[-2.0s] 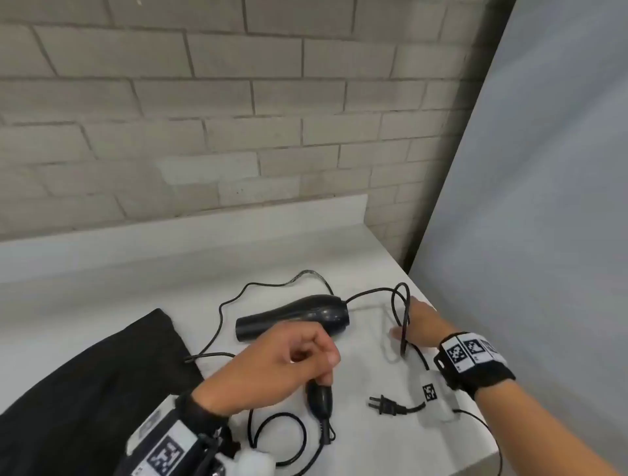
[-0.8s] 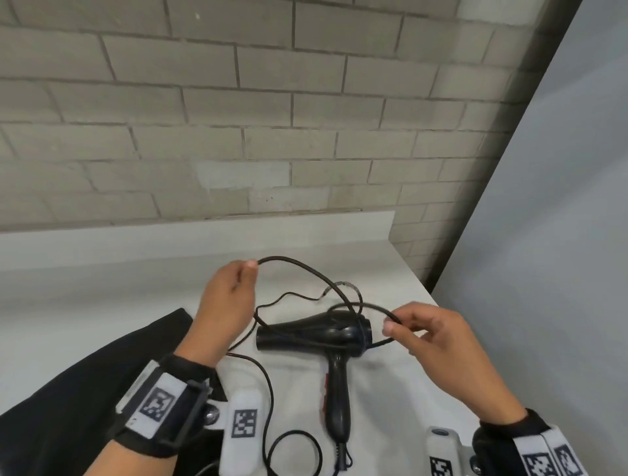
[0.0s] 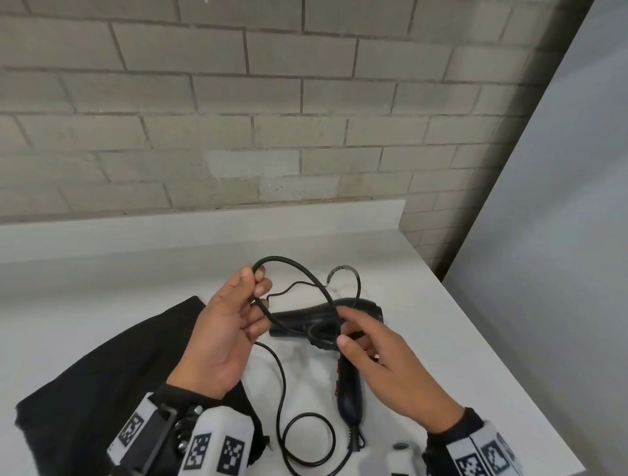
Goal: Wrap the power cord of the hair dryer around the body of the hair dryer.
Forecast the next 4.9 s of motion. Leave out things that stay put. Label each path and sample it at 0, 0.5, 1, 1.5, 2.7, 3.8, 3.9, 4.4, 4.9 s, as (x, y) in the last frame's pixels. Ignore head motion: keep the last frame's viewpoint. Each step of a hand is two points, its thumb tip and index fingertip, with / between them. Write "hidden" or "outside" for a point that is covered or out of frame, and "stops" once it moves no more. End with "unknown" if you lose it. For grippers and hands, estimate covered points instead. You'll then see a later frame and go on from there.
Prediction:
black hair dryer: (336, 321) (336, 321) (336, 321) (336, 321) (331, 315) (253, 409) (267, 400) (270, 392) (269, 392)
black power cord: (306, 272) (334, 260) (405, 280) (397, 325) (337, 276) (339, 318) (344, 316) (321, 329) (304, 339)
left hand: (252, 269)/(263, 278) (281, 290)/(297, 317) (297, 365)/(292, 341) (290, 335)/(283, 333) (270, 337)/(269, 372) (232, 301)/(231, 336) (217, 308)/(218, 348) (191, 256)/(213, 273) (233, 252)/(265, 255)
right hand: (341, 338)/(332, 311) (384, 288)/(364, 273) (534, 297)/(516, 296) (443, 374)/(431, 376) (366, 309)/(363, 293) (353, 250)/(349, 266) (372, 235)/(365, 249) (333, 366)/(337, 369) (318, 346)/(306, 333)

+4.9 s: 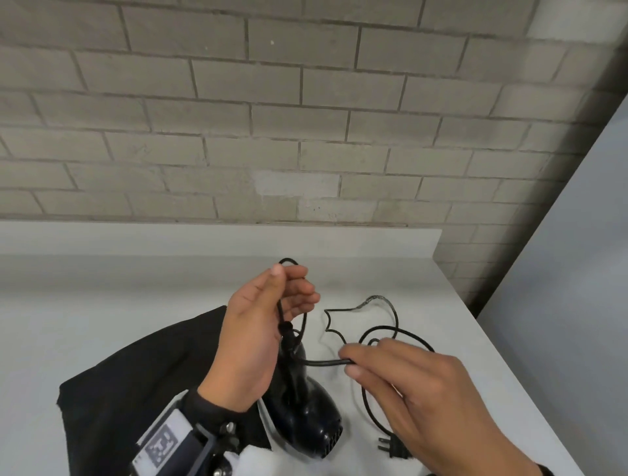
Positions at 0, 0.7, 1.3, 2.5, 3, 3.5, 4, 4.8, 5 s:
black hair dryer: (300, 407) (311, 419) (311, 416) (303, 403) (314, 416) (317, 422) (317, 419) (312, 404) (315, 405)
black power cord: (339, 360) (328, 288) (330, 289) (315, 354) (331, 339) (336, 314) (333, 311) (294, 295) (291, 291)
left hand: (278, 269)/(307, 274) (295, 283)/(324, 313) (299, 279)/(315, 308) (268, 277)/(294, 272) (323, 301)/(346, 299) (330, 310)/(337, 346) (330, 319)/(336, 342) (283, 314)/(293, 298) (286, 317)/(294, 300)
right hand: (352, 368)/(341, 354) (341, 286)/(344, 303) (346, 292)/(346, 312) (366, 393)/(358, 378) (364, 336)/(371, 338) (350, 308)/(332, 290) (342, 307)/(332, 304) (400, 337)/(389, 328) (398, 331)/(387, 333)

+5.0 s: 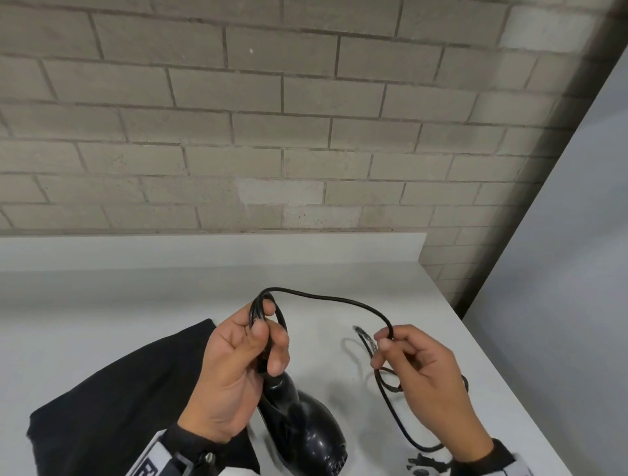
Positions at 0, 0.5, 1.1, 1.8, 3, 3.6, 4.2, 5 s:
black hair dryer: (301, 427) (307, 430) (308, 434) (311, 446) (313, 450) (315, 451) (316, 442) (322, 434)
black power cord: (275, 306) (283, 301) (309, 320) (338, 354) (337, 363) (357, 383) (338, 348) (326, 332)
left hand: (268, 338)/(278, 316) (288, 329)/(292, 317) (327, 327)/(331, 329) (342, 367)/(336, 384) (321, 364)/(328, 380) (339, 374)/(332, 398) (317, 342)/(313, 374) (316, 325)/(326, 345)
right hand: (385, 342)/(374, 344) (387, 351)/(381, 344) (349, 385)/(341, 372) (328, 401)/(312, 326) (334, 359)/(334, 356) (368, 310)/(372, 308) (342, 376)/(344, 379) (330, 367)/(337, 346)

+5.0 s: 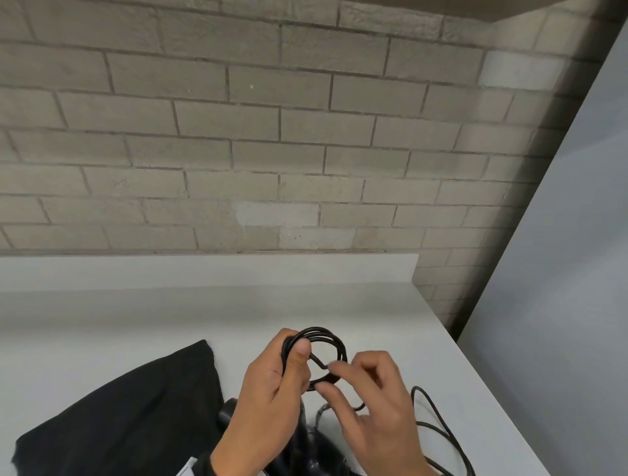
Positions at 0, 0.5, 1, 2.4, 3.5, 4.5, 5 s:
left hand: (308, 344)/(318, 364) (314, 357)/(327, 355) (309, 343)/(324, 340) (302, 332)/(313, 343) (311, 326)/(320, 330) (301, 321)/(310, 327) (303, 325)/(313, 331)
right hand: (322, 386)/(330, 365) (332, 362)/(327, 375) (404, 361)/(344, 354) (336, 382)/(329, 363) (361, 382)/(367, 357) outside (313, 371)/(316, 341)

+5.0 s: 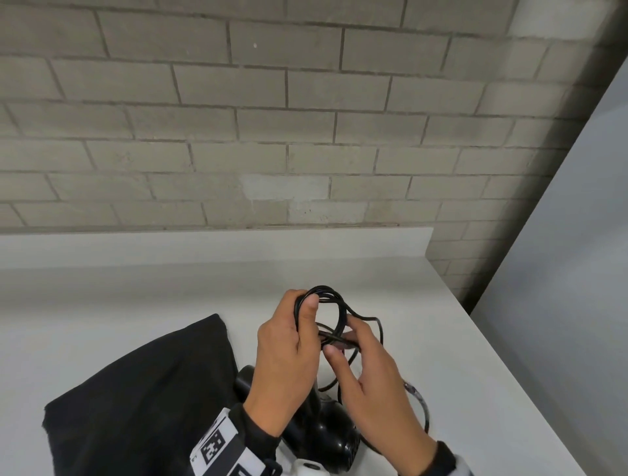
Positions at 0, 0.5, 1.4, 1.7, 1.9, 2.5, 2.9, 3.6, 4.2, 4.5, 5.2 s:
black hair dryer: (321, 429) (313, 424) (312, 423) (314, 421) (312, 424) (306, 435) (307, 422) (310, 427) (317, 426) (320, 429) (329, 408)
black power cord: (327, 314) (325, 316) (324, 314) (327, 314) (325, 314) (326, 318) (321, 319) (324, 317) (333, 322) (338, 325) (338, 320)
left hand: (316, 299)/(325, 305) (308, 295)/(317, 307) (309, 293)/(318, 304) (312, 294)/(319, 305) (309, 294)/(318, 306) (311, 298)/(319, 310) (303, 300)/(315, 312) (307, 297)/(316, 297) (322, 309)/(321, 323) (346, 327)/(332, 328) (311, 297)/(324, 320)
right hand: (327, 345)/(328, 316) (476, 469)/(453, 467) unknown

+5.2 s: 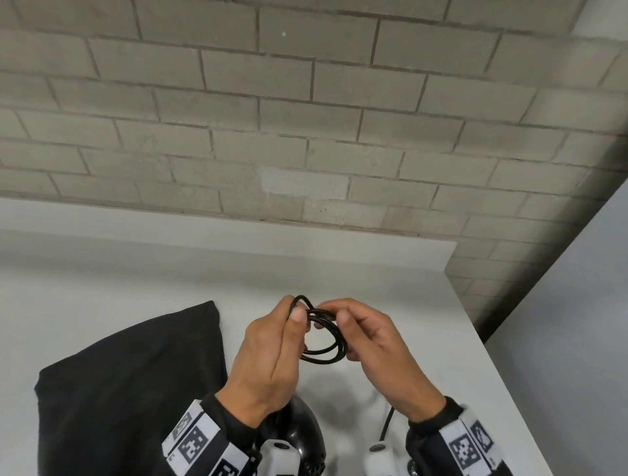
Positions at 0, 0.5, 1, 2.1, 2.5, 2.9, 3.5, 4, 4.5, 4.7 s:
black hair dryer: (296, 429) (291, 423) (284, 423) (274, 433) (270, 439) (267, 440) (271, 431) (280, 427) (270, 427) (280, 432)
black power cord: (323, 334) (326, 329) (319, 319) (314, 335) (313, 334) (312, 340) (323, 336) (324, 330) (320, 331) (327, 337)
left hand: (297, 306)/(308, 332) (310, 305)/(325, 301) (306, 302)/(310, 325) (296, 301)/(307, 325) (293, 305)/(306, 327) (286, 305)/(303, 321) (300, 305)/(308, 317) (310, 297)/(318, 312) stops
right hand: (335, 308)/(315, 311) (328, 346)/(328, 346) (315, 345)/(321, 329) (308, 464)/(325, 434) (307, 385)/(311, 342) (319, 398)/(319, 390) (481, 380)/(457, 369) (376, 368)/(381, 347) (289, 399)/(280, 386) (330, 475)/(323, 467)

